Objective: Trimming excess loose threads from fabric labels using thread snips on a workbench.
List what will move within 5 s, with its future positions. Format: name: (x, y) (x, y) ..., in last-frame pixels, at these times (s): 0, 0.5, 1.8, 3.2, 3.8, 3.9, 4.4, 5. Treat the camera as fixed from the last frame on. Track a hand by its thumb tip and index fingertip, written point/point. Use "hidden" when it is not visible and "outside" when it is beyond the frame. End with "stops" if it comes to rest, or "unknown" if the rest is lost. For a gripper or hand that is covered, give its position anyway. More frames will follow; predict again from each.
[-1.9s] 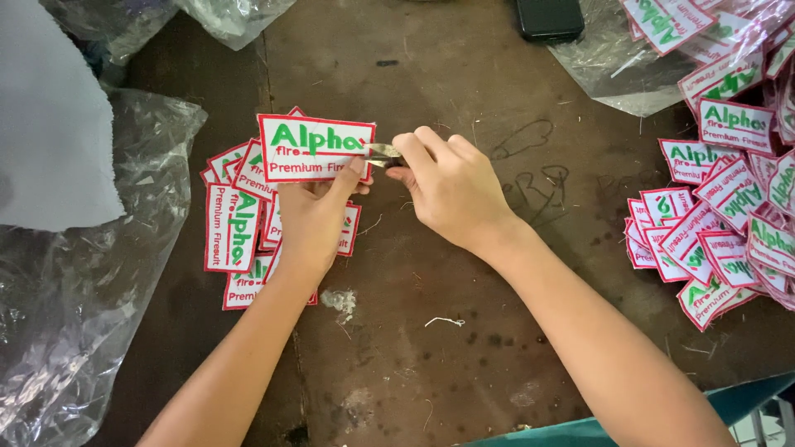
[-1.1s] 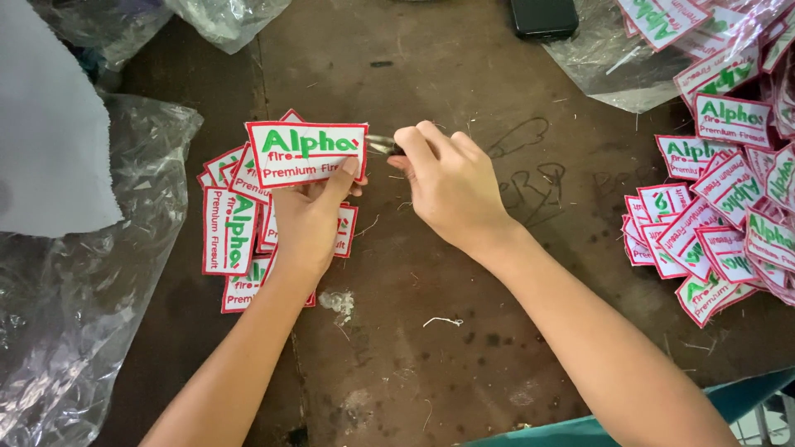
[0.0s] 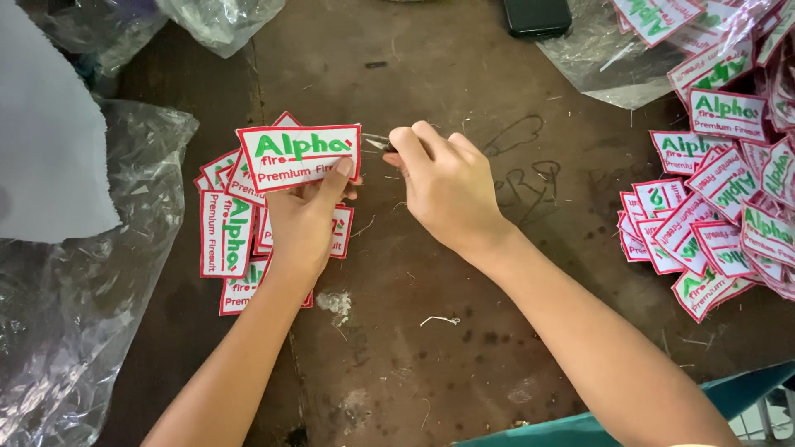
red-bordered Alpha fabric label: (302, 156) (305, 157) (303, 156) (370, 144) (375, 147) (370, 144) stops
metal thread snips: (384, 144) (375, 153) (375, 150) (405, 142) (400, 131) (404, 130) (388, 153) (384, 153)
left hand: (348, 164)/(330, 147) (351, 164)/(334, 148) (350, 166)/(335, 150) (321, 154)/(356, 161) (352, 164)/(358, 160) (346, 162)/(353, 156) (341, 163)/(344, 150) (344, 161)/(344, 147)
right hand: (390, 151)/(395, 146) (383, 159)/(390, 152) (386, 155)/(393, 154) (395, 156)/(421, 130) (385, 155)/(409, 136) (391, 150)/(414, 135) (382, 169)/(407, 157) (382, 164)/(402, 156)

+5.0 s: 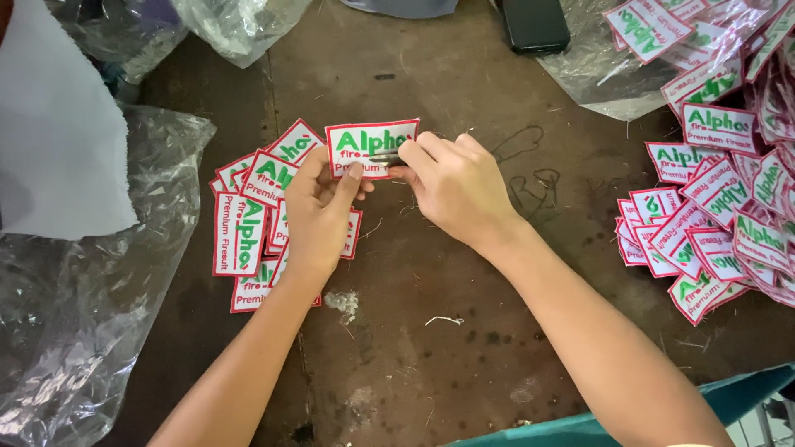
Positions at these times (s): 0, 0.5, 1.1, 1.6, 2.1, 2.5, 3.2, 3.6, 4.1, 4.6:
red-bordered Alpha fabric label: (374, 149) (367, 144) (375, 148) (374, 147) (374, 148) (368, 147) (379, 147) (360, 138) stops
metal thread snips: (393, 159) (399, 166) (393, 161) (394, 164) (418, 141) (409, 197) (417, 186) (413, 157) (400, 164) (406, 154)
left hand: (355, 166)/(355, 153) (345, 158)/(344, 143) (352, 161)/(354, 147) (352, 160)/(351, 147) (352, 162)/(349, 149) (367, 171)/(356, 156) (374, 173)/(364, 166) (353, 168)/(344, 165) (358, 170)/(348, 169) (353, 171)/(344, 160)
right hand: (391, 169)/(409, 162) (392, 181)/(414, 164) (393, 174)/(409, 167) (390, 179)/(411, 162) (405, 155)/(428, 142) (394, 180)/(395, 170) (397, 163)/(399, 172) (397, 170)/(421, 153) (390, 174)/(409, 166) (399, 163)/(416, 153)

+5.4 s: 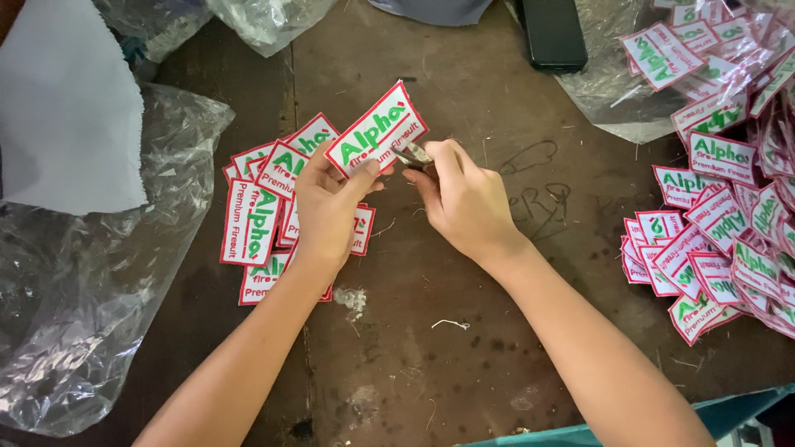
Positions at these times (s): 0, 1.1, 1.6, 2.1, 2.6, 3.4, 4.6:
red-bordered Alpha fabric label: (376, 132) (377, 129) (384, 144) (407, 136) (406, 132) (412, 151) (414, 148)
metal thread snips: (416, 156) (429, 145) (455, 167) (447, 152) (421, 156) (415, 160) (422, 163)
left hand: (377, 160)/(363, 140) (377, 159)/(360, 137) (391, 167)/(377, 147) (371, 156)/(385, 146) (371, 157)/(377, 145) (382, 164)/(397, 162) (376, 161)/(385, 150)
right hand: (407, 171)/(425, 157) (429, 155)/(432, 143) (420, 152)/(419, 173) (440, 161)/(444, 143) (418, 169)/(439, 151) (412, 177)/(430, 164) (418, 176)/(436, 162)

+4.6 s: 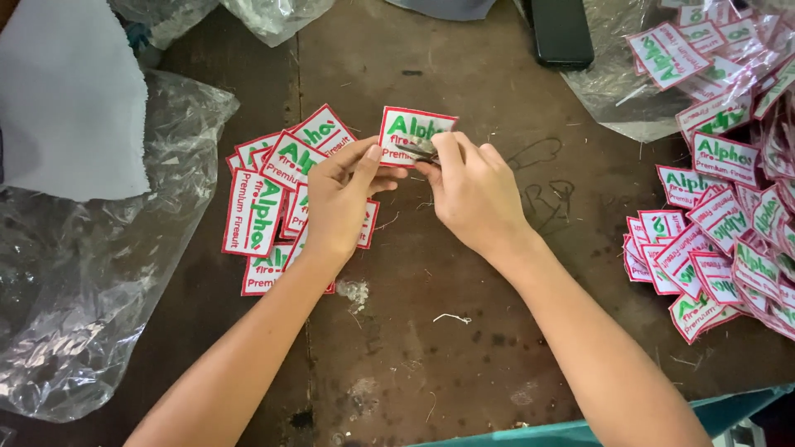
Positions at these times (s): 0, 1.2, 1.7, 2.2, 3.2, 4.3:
red-bordered Alpha fabric label: (416, 137) (416, 132) (417, 140) (422, 135) (404, 147) (393, 162)
metal thread snips: (424, 151) (415, 150) (415, 158) (491, 144) (426, 146) (507, 136)
left hand: (378, 149)/(387, 138) (381, 150)/(389, 142) (384, 156)/(390, 148) (379, 151)/(386, 146) (377, 154)/(383, 142) (387, 163)/(378, 156)
right hand: (420, 165)/(437, 151) (415, 173)/(430, 157) (419, 171)/(426, 164) (452, 132)/(472, 140) (420, 162)/(439, 135) (480, 115)/(464, 135)

